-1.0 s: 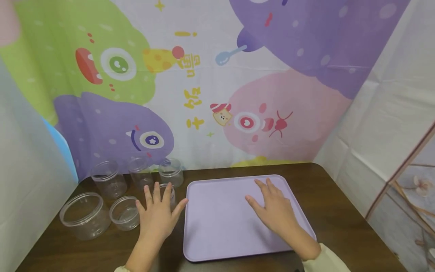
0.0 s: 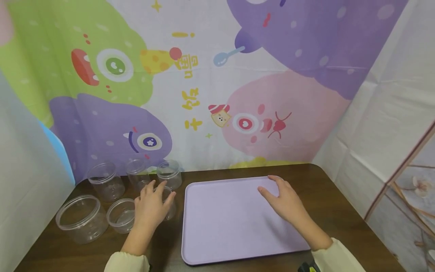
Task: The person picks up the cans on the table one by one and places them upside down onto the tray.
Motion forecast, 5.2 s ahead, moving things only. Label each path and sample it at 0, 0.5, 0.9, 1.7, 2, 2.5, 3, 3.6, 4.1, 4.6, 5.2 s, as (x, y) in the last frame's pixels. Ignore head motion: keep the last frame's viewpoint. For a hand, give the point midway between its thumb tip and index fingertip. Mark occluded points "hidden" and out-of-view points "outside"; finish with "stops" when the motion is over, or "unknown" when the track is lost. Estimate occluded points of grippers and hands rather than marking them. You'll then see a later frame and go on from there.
narrow clear plastic jar: (164, 203) (164, 203) (165, 204) (168, 197) (171, 196) (179, 195) (194, 195) (201, 195) (205, 195) (209, 196) (213, 196)
left hand: (171, 183) (172, 183) (173, 184) (165, 177) (165, 176) (169, 178) (180, 178) (186, 179) (190, 179) (193, 178) (197, 180)
right hand: (260, 179) (260, 179) (261, 177) (261, 177) (261, 177) (258, 175) (256, 174) (252, 174) (249, 174) (246, 174) (240, 176)

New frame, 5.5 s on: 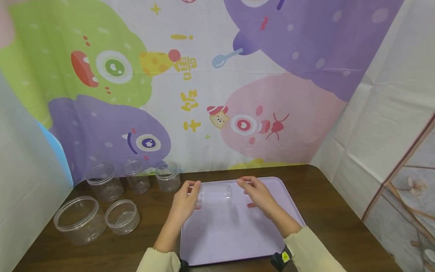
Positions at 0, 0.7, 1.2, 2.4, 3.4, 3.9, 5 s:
narrow clear plastic jar: (215, 196) (221, 196) (224, 195) (228, 195) (234, 194) (240, 193) (254, 189)
left hand: (198, 181) (204, 182) (208, 181) (212, 182) (206, 183) (191, 186) (145, 191)
right hand: (236, 177) (233, 178) (229, 179) (230, 178) (237, 177) (243, 175) (257, 171)

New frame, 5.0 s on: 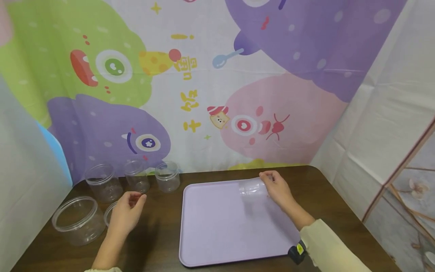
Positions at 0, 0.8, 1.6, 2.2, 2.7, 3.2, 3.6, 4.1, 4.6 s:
narrow clear plastic jar: (254, 190) (259, 188) (262, 187) (266, 186) stops
left hand: (144, 192) (135, 196) (134, 199) stops

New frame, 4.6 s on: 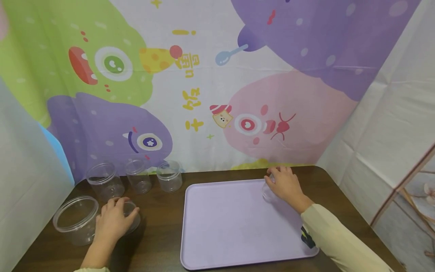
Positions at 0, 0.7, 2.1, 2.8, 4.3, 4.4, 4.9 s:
short clear plastic jar: (124, 217) (124, 217) (124, 217) (123, 216) (138, 207) (139, 207) (144, 206)
left hand: (137, 200) (138, 199) (138, 199) (136, 197) (139, 189) stops

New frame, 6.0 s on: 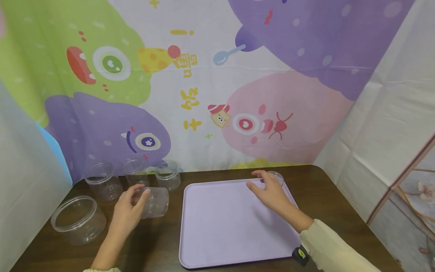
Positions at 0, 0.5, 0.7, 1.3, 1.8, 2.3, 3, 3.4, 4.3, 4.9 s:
short clear plastic jar: (153, 202) (162, 201) (167, 201) (180, 199) (188, 200) (190, 199) (196, 197) (201, 197) (214, 198) (219, 198)
left hand: (148, 184) (157, 183) (162, 183) (174, 182) (181, 183) (182, 181) (188, 181) (192, 181) (204, 182) (208, 183)
right hand: (246, 176) (242, 178) (240, 179) (236, 181) unknown

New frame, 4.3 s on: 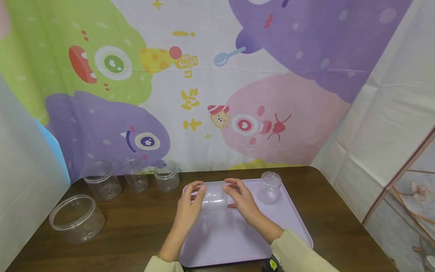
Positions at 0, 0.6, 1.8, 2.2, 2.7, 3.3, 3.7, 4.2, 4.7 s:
short clear plastic jar: (213, 197) (218, 197) (222, 197) (222, 197) (223, 197) (229, 197) (233, 196) (235, 195) (237, 195)
left hand: (203, 182) (207, 183) (210, 182) (210, 183) (211, 183) (206, 185) (200, 185) (187, 187) (174, 188)
right hand: (222, 180) (222, 181) (224, 180) (224, 181) (225, 180) (228, 180) (231, 180) (234, 178) (234, 178)

